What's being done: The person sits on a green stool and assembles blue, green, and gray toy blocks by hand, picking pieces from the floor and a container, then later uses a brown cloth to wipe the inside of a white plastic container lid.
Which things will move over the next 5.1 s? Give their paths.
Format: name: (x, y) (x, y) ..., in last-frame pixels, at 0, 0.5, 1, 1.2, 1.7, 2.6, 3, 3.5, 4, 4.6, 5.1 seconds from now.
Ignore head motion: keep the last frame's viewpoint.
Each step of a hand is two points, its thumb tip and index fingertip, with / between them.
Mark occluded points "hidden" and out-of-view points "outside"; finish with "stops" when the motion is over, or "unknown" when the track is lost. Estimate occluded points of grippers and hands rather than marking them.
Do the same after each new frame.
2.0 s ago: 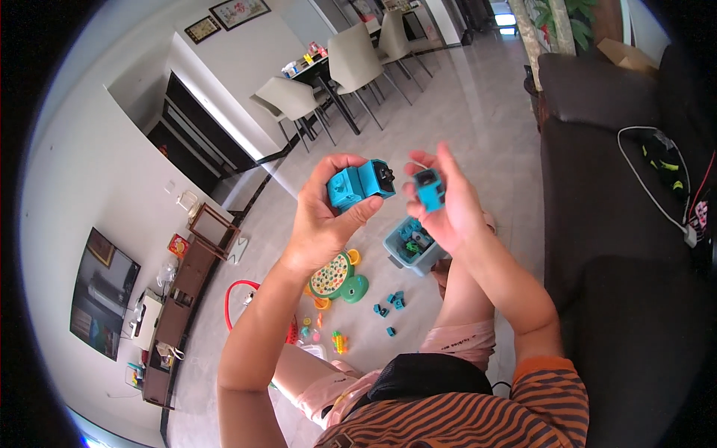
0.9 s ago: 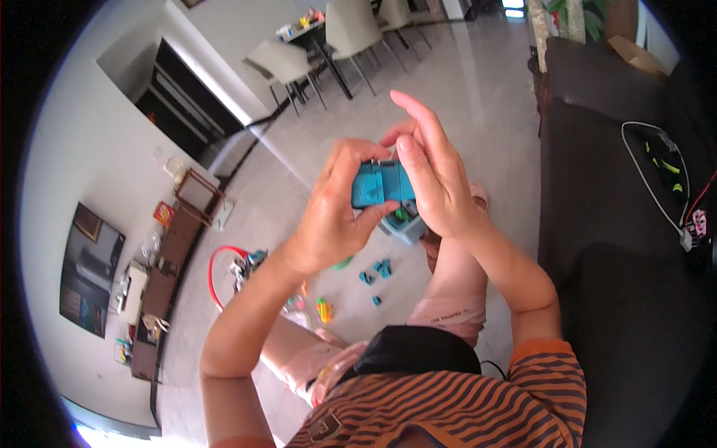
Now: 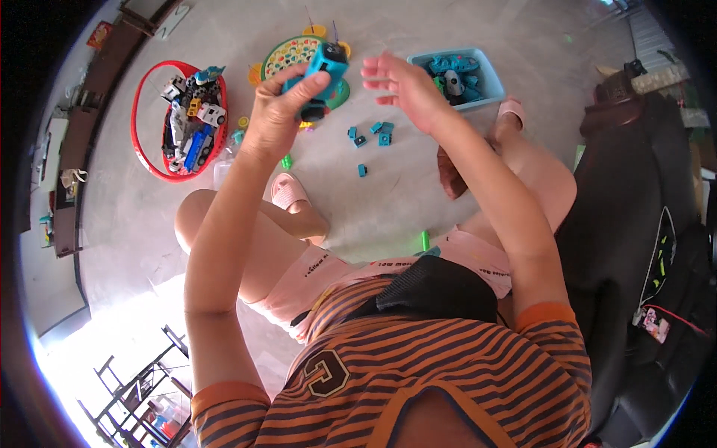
blue toy truck with black wheels: (313, 90) (282, 68) (316, 95) (338, 97) (358, 101) (372, 103) (354, 93) (366, 94) (374, 81) (301, 80) (283, 80)
blue block with hexagonal socket: (329, 62) (288, 42) (337, 84) (362, 89) (385, 93) (424, 80) (414, 88) (409, 91) (405, 77) (307, 73) (283, 69)
small blue block segment: (362, 170) (369, 178) (383, 51) (414, 72) (415, 84) (442, 71) (433, 85) (426, 87) (419, 72) (314, 58) (284, 46)
blue end block with hexagonal socket: (384, 140) (384, 140) (384, 140) (384, 140) (384, 140) (384, 140) (384, 140) (384, 140) (384, 140) (384, 140) (372, 156)
left hand: (319, 78)/(322, 72) (280, 54)/(292, 56) (340, 99)/(330, 86) (364, 108)/(353, 92) (387, 111)/(376, 88) (402, 125)/(383, 71) (309, 55)/(372, 77) (352, 71)/(369, 75) (391, 81)/(376, 73) (318, 92)/(305, 82) (288, 74)/(290, 76)
right hand: (383, 53)/(362, 65) (368, 188)/(364, 173) (391, 68)/(384, 34) (415, 97)/(411, 56) (409, 107)/(409, 70) (412, 84)/(428, 56) (401, 94)/(426, 73) (393, 91)/(413, 79) (391, 78)/(398, 63) (372, 45)/(349, 59) (372, 169)/(379, 163)

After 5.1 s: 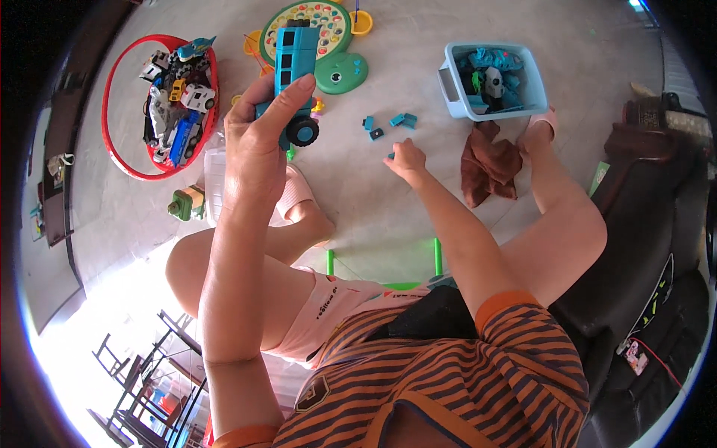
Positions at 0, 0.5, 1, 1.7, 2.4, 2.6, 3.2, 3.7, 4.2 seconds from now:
blue toy truck with black wheels: (294, 84) (306, 92) (307, 86) (347, 98) (373, 105) (377, 95) (366, 82) (366, 103) (372, 94)
blue block with hexagonal socket: (295, 67) (308, 84) (310, 75) (358, 91) (380, 103) (384, 92) (373, 77) (367, 101) (374, 94)
small blue block segment: (298, 39) (317, 63) (321, 53) (379, 78) (402, 90) (400, 84) (394, 63) hidden hidden
small blue block segment: (376, 133) (384, 135) (397, 78) (405, 92) (410, 117) (410, 100) (401, 74) (392, 115) (393, 107)
left hand: (303, 80)/(304, 76) (330, 111)/(312, 87) (335, 104)/(314, 73) (365, 123)/(348, 79) (369, 119)/(365, 75) (373, 114)/(369, 70) (377, 100)/(363, 58) (379, 117)/(372, 71) (371, 107)/(369, 68)
right hand: (387, 161)/(395, 154) (380, 156)/(383, 143) (395, 85)/(384, 67) (410, 78)/(396, 58) (409, 107)/(412, 56) (426, 70)/(401, 49) (421, 75)/(399, 34) (402, 90)/(399, 60) (416, 64)/(421, 88)

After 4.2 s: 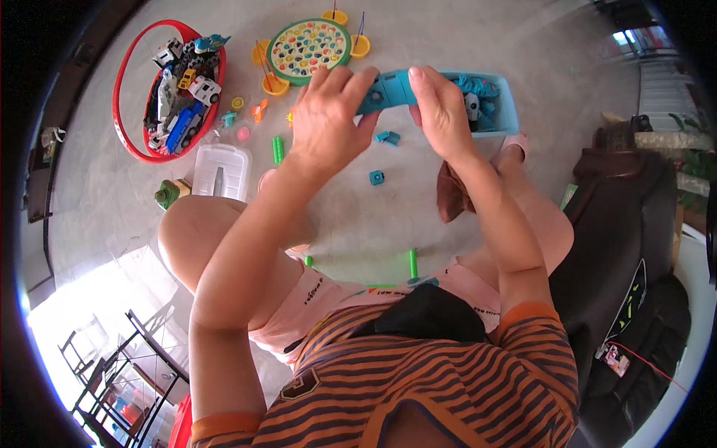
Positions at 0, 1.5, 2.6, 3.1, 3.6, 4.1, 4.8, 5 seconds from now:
blue toy truck with black wheels: (375, 95) (400, 141) (419, 135) (377, 111) (333, 99) (331, 113) (344, 127) (369, 140)
blue block with hexagonal socket: (376, 95) (393, 145) hidden hidden (332, 100) (331, 115) (343, 125) (366, 142)
small blue block segment: (406, 86) (423, 128) hidden hidden hidden hidden hidden hidden
small blue block segment: hidden (481, 133) (458, 123) (392, 63) (324, 49) (335, 63) (357, 78) (399, 99)
small blue block segment: (382, 137) (382, 137) (382, 137) (382, 137) (382, 137) (382, 137) (390, 105) (429, 88)
flat blue toy panel: (393, 139) (393, 139) (393, 139) (393, 139) (393, 139) (390, 155) (395, 169) (395, 169)
left hand: (371, 108)/(376, 75) (407, 166)/(401, 125) (392, 155)/(402, 121) (410, 98)/(389, 96) (308, 58)/(334, 71) (318, 73)/(337, 88) (341, 85)/(357, 101) (383, 103)/(388, 116)
right hand: (414, 73)/(414, 95) (460, 107)/(444, 118) (414, 149)/(433, 98) (431, 105)/(422, 103) (395, 148)/(396, 132) (383, 165)/(385, 150) (391, 97)/(389, 103) (436, 68)/(422, 89)

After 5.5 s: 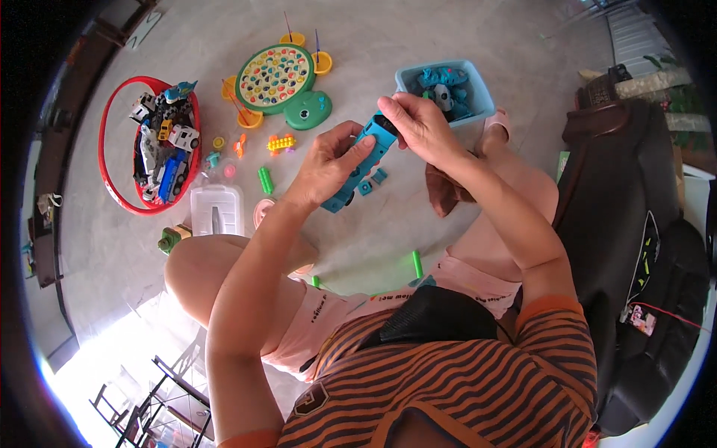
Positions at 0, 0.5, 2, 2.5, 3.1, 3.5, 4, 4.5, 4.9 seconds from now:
blue toy truck with black wheels: (356, 166) (362, 142) (349, 136) (301, 139) (308, 162) (335, 182) (339, 172) (354, 163) (349, 163)
blue block with hexagonal socket: hidden hidden hidden (302, 143) (305, 172) hidden hidden hidden (339, 182)
small blue block segment: (388, 121) (384, 118) (358, 119) (339, 116) (319, 113) (358, 142) (362, 144) hidden hidden
blue end block with hexagonal socket: (365, 188) (365, 188) (365, 188) (364, 188) (366, 116) (394, 120) (376, 131) (376, 142) (383, 108)
left hand: (370, 140)/(372, 142) (369, 143)/(359, 138) (381, 152)/(347, 125) (288, 77)/(301, 93) (299, 102)/(319, 136) (373, 158)/(355, 168) (375, 165)/(356, 161) (380, 179)/(350, 159) (344, 116)/(370, 141)
right hand: (380, 99)/(387, 125) (382, 117)/(382, 113) (356, 126)/(356, 125) (365, 199)/(360, 179) (373, 133)/(366, 107) (402, 135)/(383, 105) (382, 132)/(370, 111) (375, 148)/(366, 122) (378, 105)/(370, 91)

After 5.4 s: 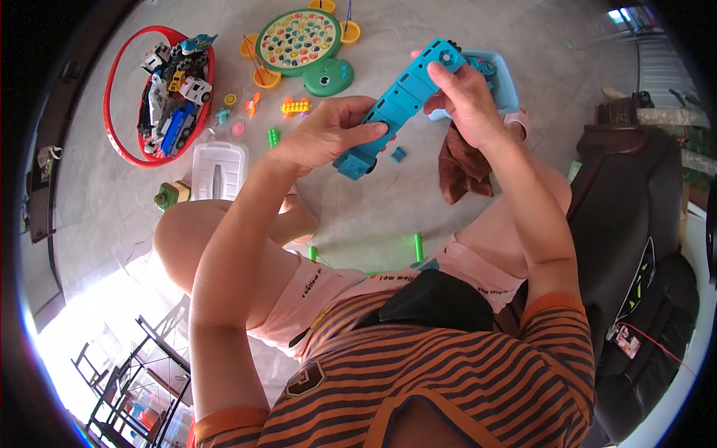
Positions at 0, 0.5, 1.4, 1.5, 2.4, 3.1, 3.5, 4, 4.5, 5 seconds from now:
blue toy truck with black wheels: (394, 110) (401, 101) (392, 105) (373, 103) (317, 74) (381, 110) (392, 122) (396, 128) (405, 134) (395, 132)
blue block with hexagonal socket: (381, 127) hidden hidden hidden (320, 93) (361, 137) (365, 147) (371, 149) (386, 154) (388, 141)
blue end block with hexagonal socket: (443, 58) (445, 56) (410, 76) (380, 57) (281, 41) (371, 54) (386, 67) (392, 70) (400, 71) (405, 66)
flat blue toy panel: (398, 155) (398, 155) (398, 155) (398, 155) (388, 100) (432, 94) (447, 98) (447, 86) (440, 90) (427, 102)
left hand: (386, 131)/(394, 120) (387, 132)/(387, 115) (387, 127)/(388, 101) (374, 119)/(374, 96) (301, 68)/(312, 72) (375, 117)/(374, 96) (380, 130)/(378, 108) (384, 139)/(382, 107) (388, 139)/(394, 112) (381, 114)/(397, 108)
right hand: (432, 63)/(415, 58) (454, 54)/(431, 62) (402, 91)/(397, 82) (414, 59)/(386, 66) (393, 103)/(383, 92) (424, 107)/(415, 91) (435, 95)/(433, 92) (437, 93)/(431, 77) (431, 97)/(434, 89) (422, 108)/(426, 98)

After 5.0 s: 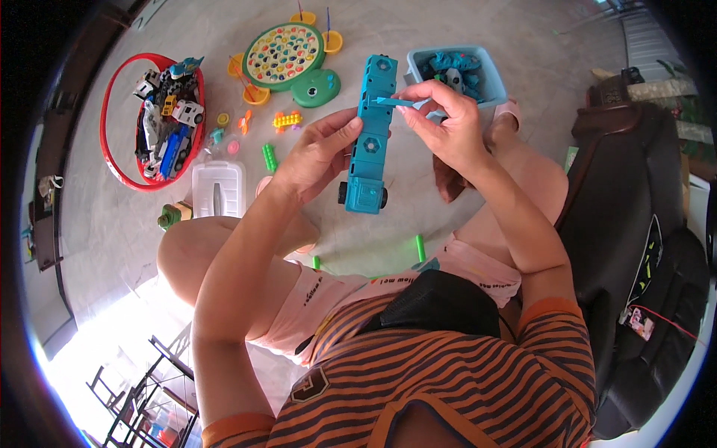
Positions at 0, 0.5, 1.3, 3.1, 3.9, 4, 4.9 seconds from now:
blue toy truck with black wheels: (371, 136) (362, 123) (386, 96) (453, 91) (411, 81) stops
blue block with hexagonal socket: (371, 146) (365, 133) (357, 129) hidden hidden hidden hidden
blue end block with hexagonal socket: (381, 69) (363, 59) (343, 56) hidden hidden hidden hidden
flat blue toy panel: (393, 102) (380, 126) hidden hidden hidden hidden hidden
yellow and orange knobbly toy: (287, 120) (287, 120) (287, 120) (287, 120) (287, 120) (287, 120) (315, 141)
green knobbly toy: (269, 157) (269, 157) (269, 157) (269, 157) (269, 157) (269, 157) (309, 160)
left hand: (360, 119)/(377, 112) (344, 108)/(361, 99) (336, 109)/(349, 99) (390, 192)/(389, 172) (201, 384)/(132, 381) (196, 351)/(164, 324) (114, 393)/(158, 342)
right hand: (401, 109)/(403, 98) (392, 134)/(391, 119) (473, 81)/(475, 78) (464, 97)/(468, 100) (324, 132)/(328, 130) (296, 141)/(298, 132) (325, 166)/(314, 145)

